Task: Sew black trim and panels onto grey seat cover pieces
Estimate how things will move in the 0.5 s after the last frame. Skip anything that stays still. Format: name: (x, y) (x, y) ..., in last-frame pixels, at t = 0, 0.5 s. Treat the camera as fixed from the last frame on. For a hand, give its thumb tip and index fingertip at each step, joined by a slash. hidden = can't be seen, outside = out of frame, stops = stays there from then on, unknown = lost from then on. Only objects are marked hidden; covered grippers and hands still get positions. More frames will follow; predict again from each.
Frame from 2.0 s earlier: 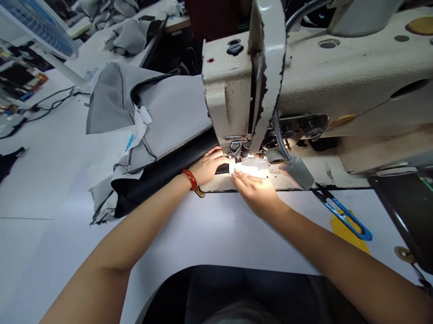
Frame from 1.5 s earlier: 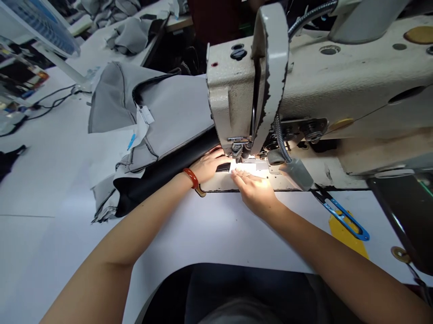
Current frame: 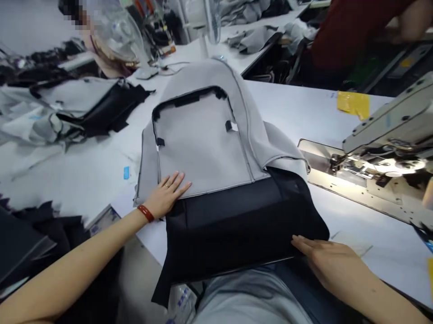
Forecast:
grey seat cover with black bottom panel: (220, 176) (204, 171)
left hand: (174, 194)/(191, 186) (138, 180)/(145, 181)
right hand: (315, 253)/(291, 244) (248, 185)/(249, 180)

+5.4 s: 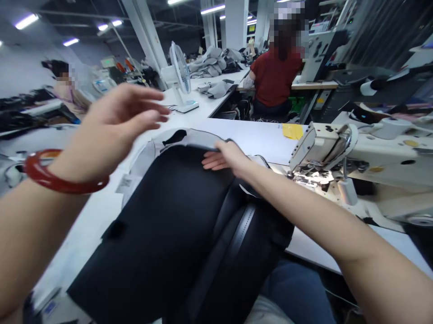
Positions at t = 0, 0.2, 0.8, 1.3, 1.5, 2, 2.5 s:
grey seat cover with black bottom panel: (189, 225) (204, 226) (201, 224) (216, 228) (209, 238) (203, 215) (223, 191)
left hand: (159, 118)/(187, 111) (250, 170)/(246, 143) (243, 166)/(241, 162) (250, 281)/(253, 241) (248, 268)/(254, 256) (243, 223)/(250, 217) (250, 222)/(251, 219)
right hand: (215, 144)/(202, 155) (183, 196)/(180, 191) (253, 188)/(250, 178) unknown

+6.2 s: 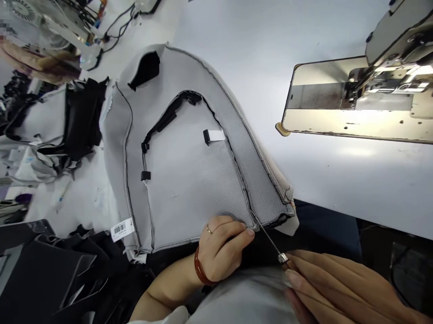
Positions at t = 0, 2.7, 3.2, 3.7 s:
grey seat cover with black bottom panel: (193, 167) (216, 161) (201, 147) (219, 165)
left hand: (239, 235)/(253, 235) (187, 193)/(186, 189) (142, 176)/(142, 174) (218, 243)/(233, 217)

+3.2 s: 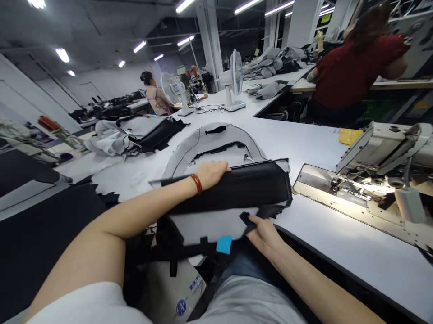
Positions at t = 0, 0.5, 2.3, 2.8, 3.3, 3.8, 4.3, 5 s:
grey seat cover with black bottom panel: (223, 184) (231, 206) (125, 72) (143, 131) stops
grey seat cover piece with black centre: hidden (77, 212) (77, 212) outside outside (219, 167) (234, 169) (240, 168)
left hand: (229, 167)/(221, 169) (231, 245)/(250, 227) outside (111, 227)/(99, 235) outside (226, 168)/(224, 162) (264, 194)/(263, 188) (286, 209)/(296, 209)
right hand: (245, 211)/(241, 207) (226, 239)/(218, 241) unknown

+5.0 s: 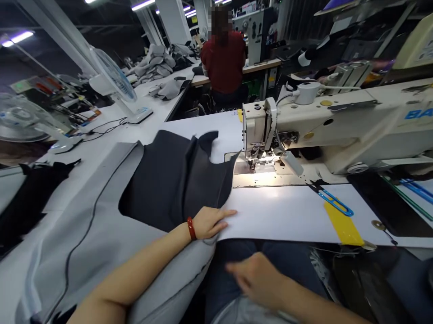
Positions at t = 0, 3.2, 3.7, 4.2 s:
grey seat cover piece with black centre: (145, 216) (176, 150) stops
green pencil: (409, 199) (409, 199) (359, 207) (290, 218)
right hand: (226, 261)/(220, 259) outside/(414, 197) unknown

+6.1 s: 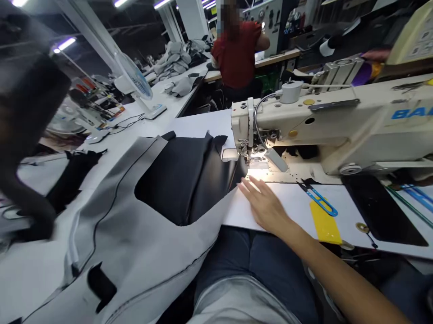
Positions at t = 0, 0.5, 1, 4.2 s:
grey seat cover piece with black centre: (156, 212) (142, 172) (145, 178) (154, 175)
grey panel with black tabs: hidden (178, 219) (201, 210) (209, 198)
right hand: (255, 199)/(238, 185) (220, 257)/(214, 232) (219, 249)/(228, 261) unknown

